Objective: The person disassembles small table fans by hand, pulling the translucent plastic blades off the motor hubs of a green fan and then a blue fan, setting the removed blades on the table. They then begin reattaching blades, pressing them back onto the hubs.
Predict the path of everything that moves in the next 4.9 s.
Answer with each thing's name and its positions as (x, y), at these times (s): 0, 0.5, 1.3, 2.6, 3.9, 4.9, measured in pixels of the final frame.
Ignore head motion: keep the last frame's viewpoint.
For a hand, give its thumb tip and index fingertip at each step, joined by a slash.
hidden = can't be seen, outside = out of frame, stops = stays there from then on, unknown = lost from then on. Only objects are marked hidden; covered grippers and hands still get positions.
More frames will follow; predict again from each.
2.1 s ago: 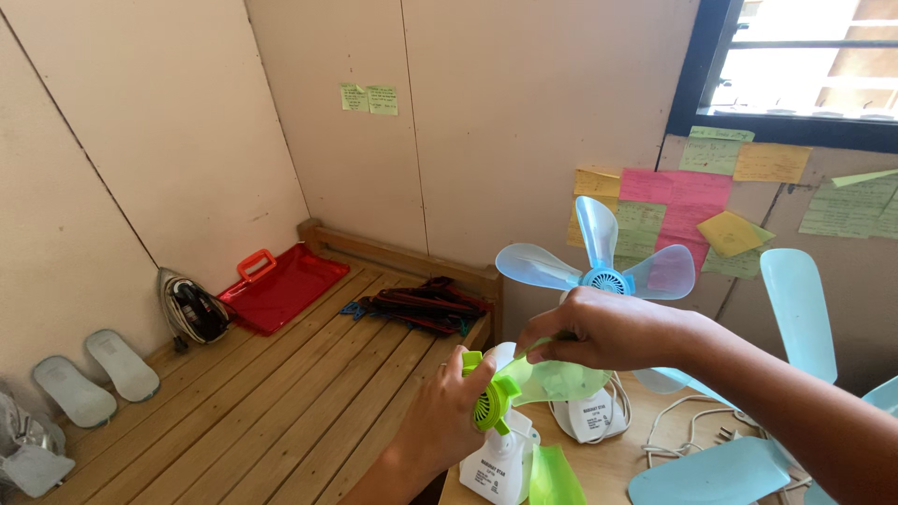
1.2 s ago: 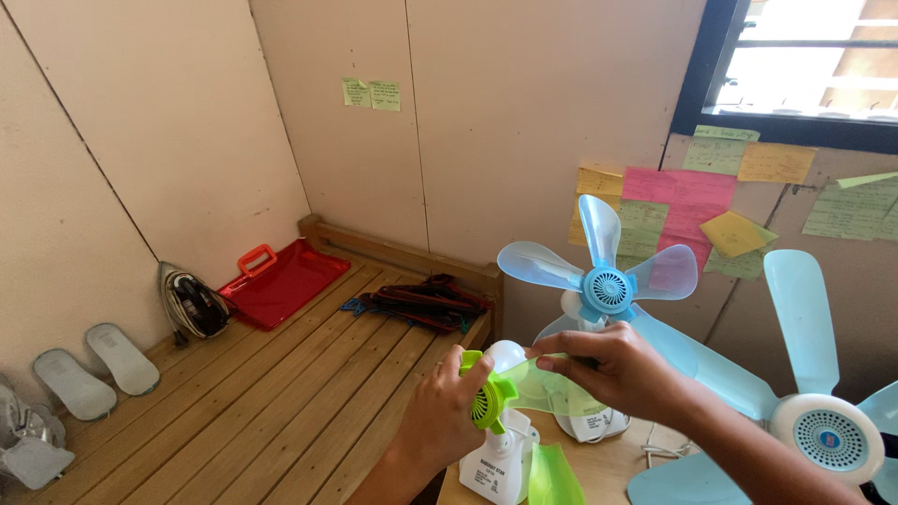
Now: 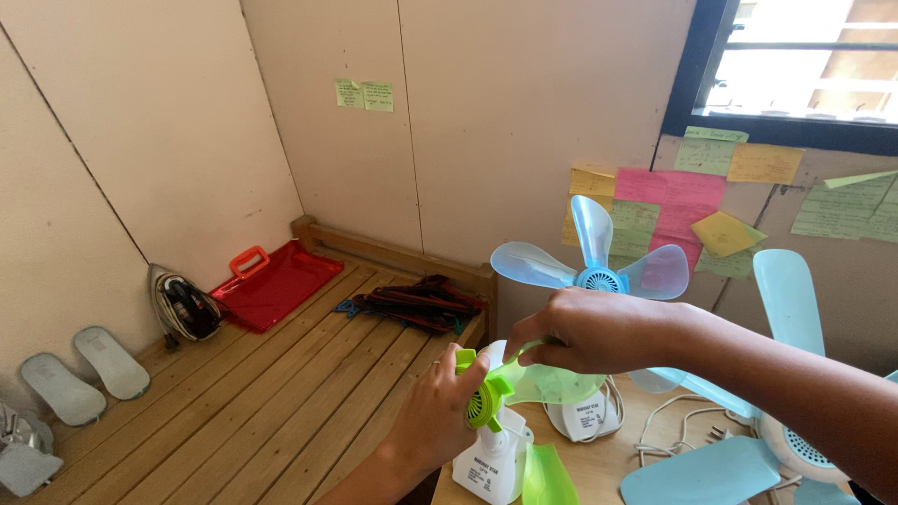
small green fan with white clip base: (490, 415) (484, 408) (487, 414) (479, 415) (465, 377) (456, 380)
translucent green fan blade: (553, 382) (545, 353) (581, 416) (541, 498) stops
left hand: (479, 413)/(485, 357) (475, 403)/(467, 345) (478, 431)/(457, 349) (518, 474)/(486, 402) (508, 453)/(456, 398) (504, 451)/(447, 397)
right hand: (526, 363)/(504, 361) (542, 337)/(519, 325) (597, 392)/(592, 391) (493, 476)/(512, 411) (450, 383)/(468, 384) (445, 406)/(456, 397)

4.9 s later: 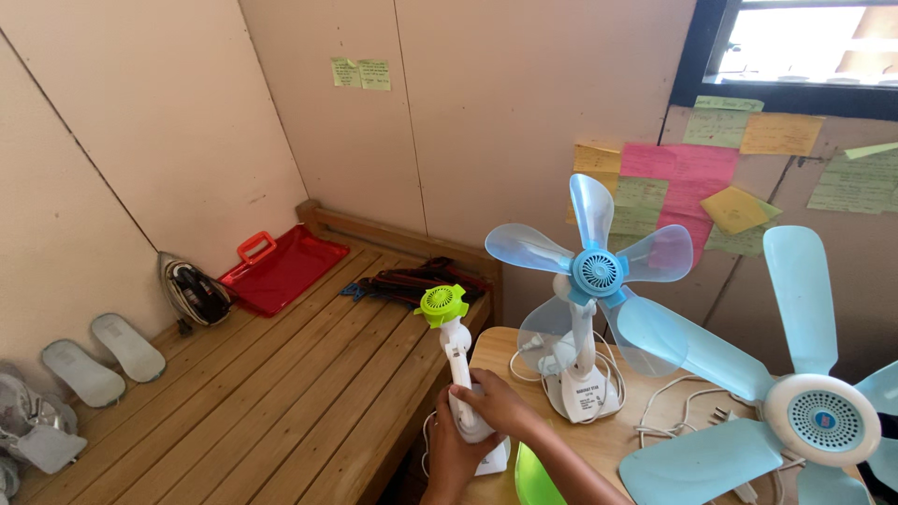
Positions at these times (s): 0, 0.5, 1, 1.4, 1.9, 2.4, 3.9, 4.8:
small green fan with white clip base: (457, 362) (484, 364) (481, 367) stops
small blue fan with white clip base: (598, 272) (598, 272) (598, 272) (598, 272) (586, 272) (599, 276) (569, 224) (599, 254)
left hand: (508, 430)/(452, 378) (517, 450)/(475, 377) (511, 451)/(447, 366) (518, 420)/(477, 374) (578, 438)/(559, 406) (576, 363)/(552, 328) (563, 312)/(571, 301) (584, 325)/(580, 298)
right hand: (450, 387)/(462, 378) (469, 392)/(493, 385) (485, 389)/(503, 371) (567, 395)/(577, 405) (554, 364)/(570, 335) (560, 363)/(563, 354) (627, 390)/(614, 387) (562, 365)/(581, 321)

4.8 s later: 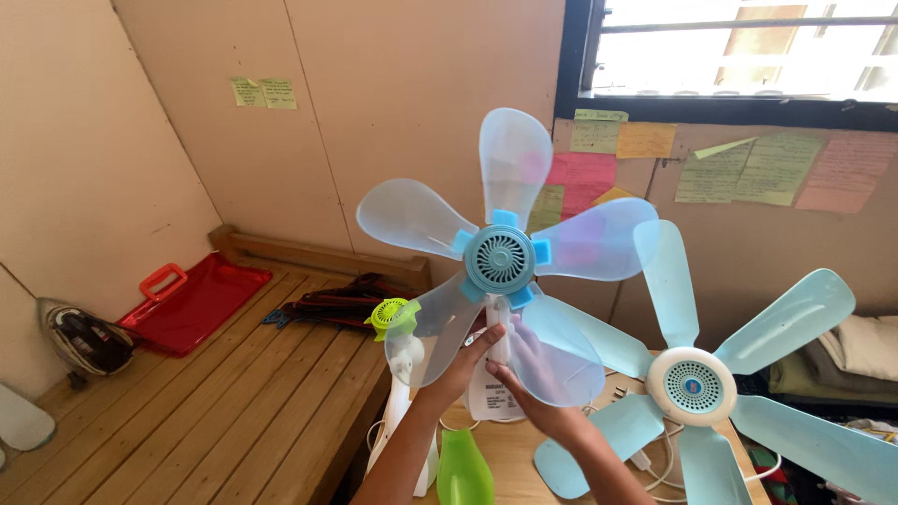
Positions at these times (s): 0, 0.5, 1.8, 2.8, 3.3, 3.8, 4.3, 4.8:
small blue fan with white clip base: (500, 260) (516, 230) (492, 273) (479, 282) (488, 294) stops
left hand: (503, 326)/(499, 301) (470, 403)/(470, 351) (485, 335)/(490, 308) (509, 310)/(502, 286) (514, 322)/(503, 305) (506, 340)/(494, 319) (492, 428)/(472, 420) (514, 324)/(478, 266)
right hand: (488, 367)/(503, 322) (513, 349)/(518, 325) (506, 371)/(513, 342) (482, 371)/(488, 332) (480, 381)/(482, 350) (481, 393)/(487, 354) (565, 382)/(547, 371) (558, 267)/(559, 238)

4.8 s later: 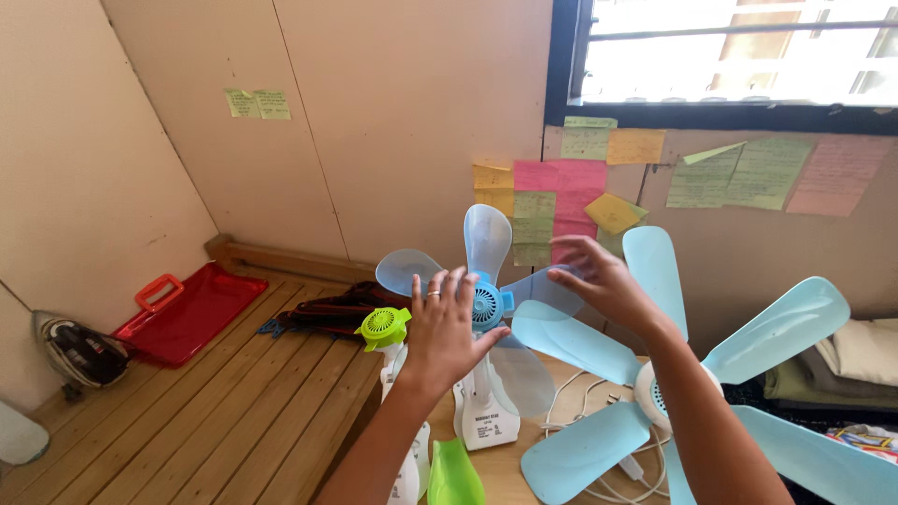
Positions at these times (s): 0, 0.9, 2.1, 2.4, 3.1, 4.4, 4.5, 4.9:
left hand: (507, 331)/(471, 274) (464, 333)/(497, 282) (466, 336)/(494, 284) stops
right hand: (550, 273)/(551, 244) (543, 276)/(541, 271) (540, 277)/(536, 273) (533, 276)/(531, 270) (535, 280)/(534, 274) (536, 280)/(535, 275) stops

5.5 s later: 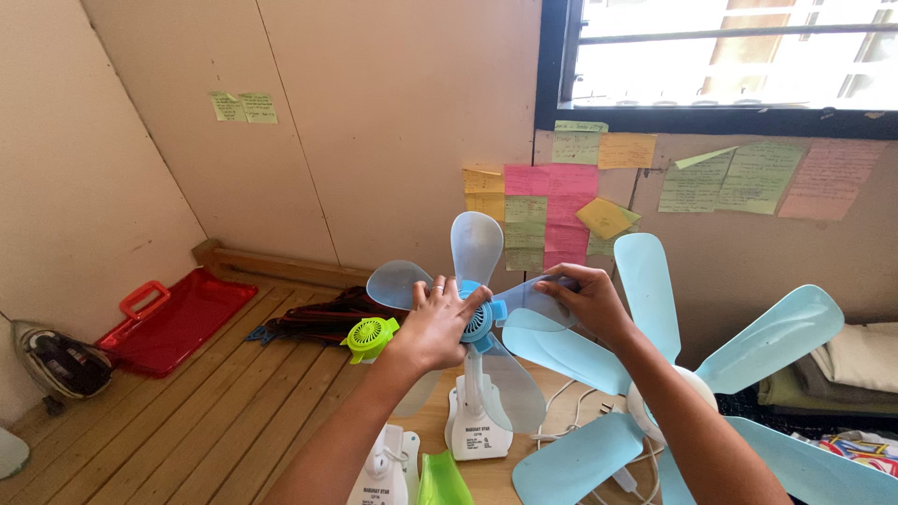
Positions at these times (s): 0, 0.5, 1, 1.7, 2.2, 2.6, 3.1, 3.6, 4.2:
translucent blue fan blade: (536, 297) (537, 298) (539, 298) (543, 302) (564, 308) (583, 368) (471, 499) (495, 489) outside
left hand: (459, 341)/(487, 293) (457, 343)/(486, 294) (457, 342)/(488, 291) (460, 338)/(491, 293) (459, 338)/(489, 293) (459, 350)/(496, 281) (469, 362)/(479, 303) (472, 368)/(479, 308) (484, 359)/(482, 300)
right hand: (534, 285)/(533, 282) (533, 283)/(533, 280) (533, 282)/(532, 278) (537, 286)/(536, 281) (569, 286)/(566, 284) (587, 348)/(577, 338) (493, 472)/(493, 470) outside/(509, 460) outside/(519, 486)

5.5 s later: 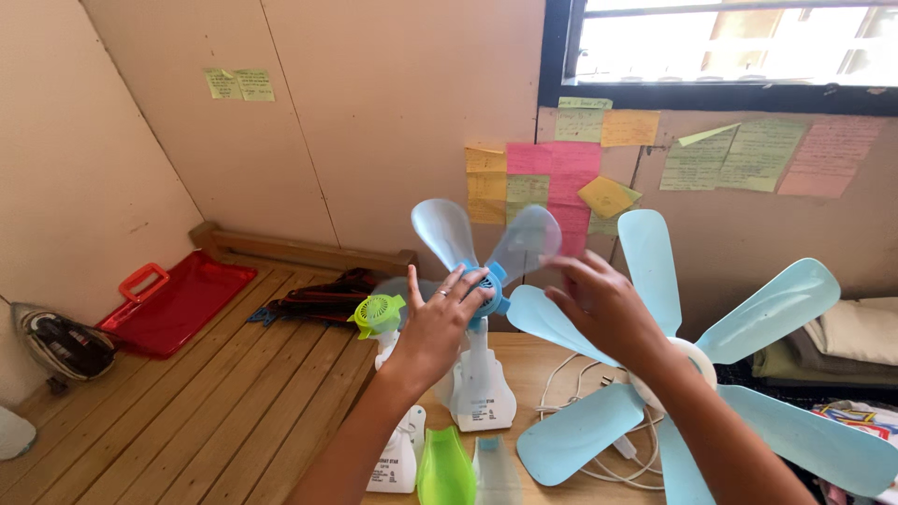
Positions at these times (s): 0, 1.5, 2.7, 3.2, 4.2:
left hand: (450, 321)/(488, 296) (504, 333)/(486, 287) (508, 303)/(482, 260) stops
right hand: (549, 295)/(545, 263) (559, 300)/(557, 256) (553, 297)/(551, 269) (540, 292)/(542, 279) (543, 298)/(542, 287)

